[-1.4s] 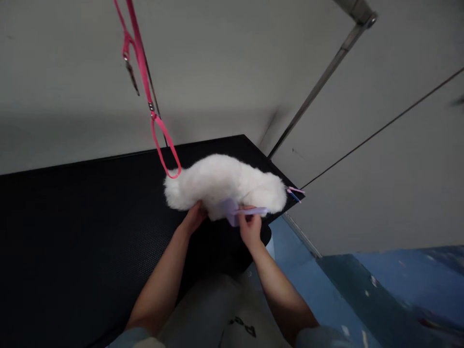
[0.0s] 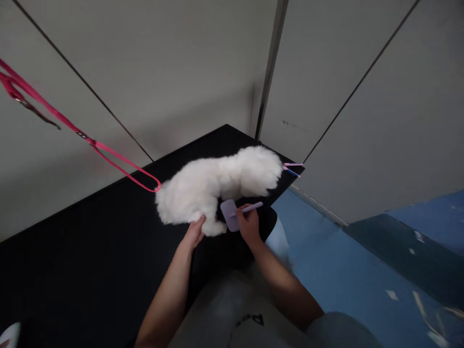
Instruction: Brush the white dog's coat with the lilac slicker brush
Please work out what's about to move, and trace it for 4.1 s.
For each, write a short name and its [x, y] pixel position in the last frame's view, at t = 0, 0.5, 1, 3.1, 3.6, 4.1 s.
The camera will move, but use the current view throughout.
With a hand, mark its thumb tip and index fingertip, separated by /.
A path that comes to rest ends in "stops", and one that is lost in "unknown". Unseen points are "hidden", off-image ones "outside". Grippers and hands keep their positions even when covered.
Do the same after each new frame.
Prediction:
lilac slicker brush: [234, 214] [236, 221] [220, 219] hidden [173, 201] [198, 175]
left hand: [203, 213]/[208, 210] [205, 218]/[204, 215] [203, 224]/[199, 229] [190, 172]/[188, 177] [188, 175]/[186, 179] [187, 171]/[187, 177]

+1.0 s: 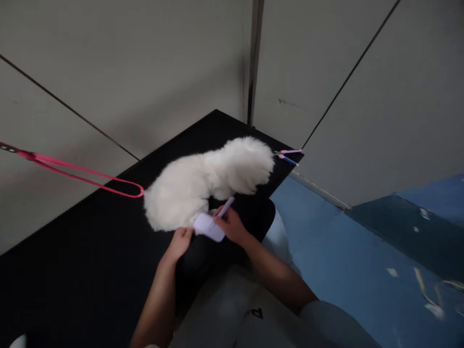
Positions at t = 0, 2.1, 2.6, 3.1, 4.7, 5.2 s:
lilac slicker brush: [212, 223] hidden [157, 209] [181, 178] [195, 182] [193, 226]
fluffy white dog: [207, 178] [204, 175] [205, 176] [208, 175] [208, 174] [197, 200]
left hand: [196, 227]/[193, 233] [176, 172]/[176, 178] [174, 177]/[174, 181] [172, 172]/[176, 177] [170, 169]/[172, 176] [171, 203]/[179, 213]

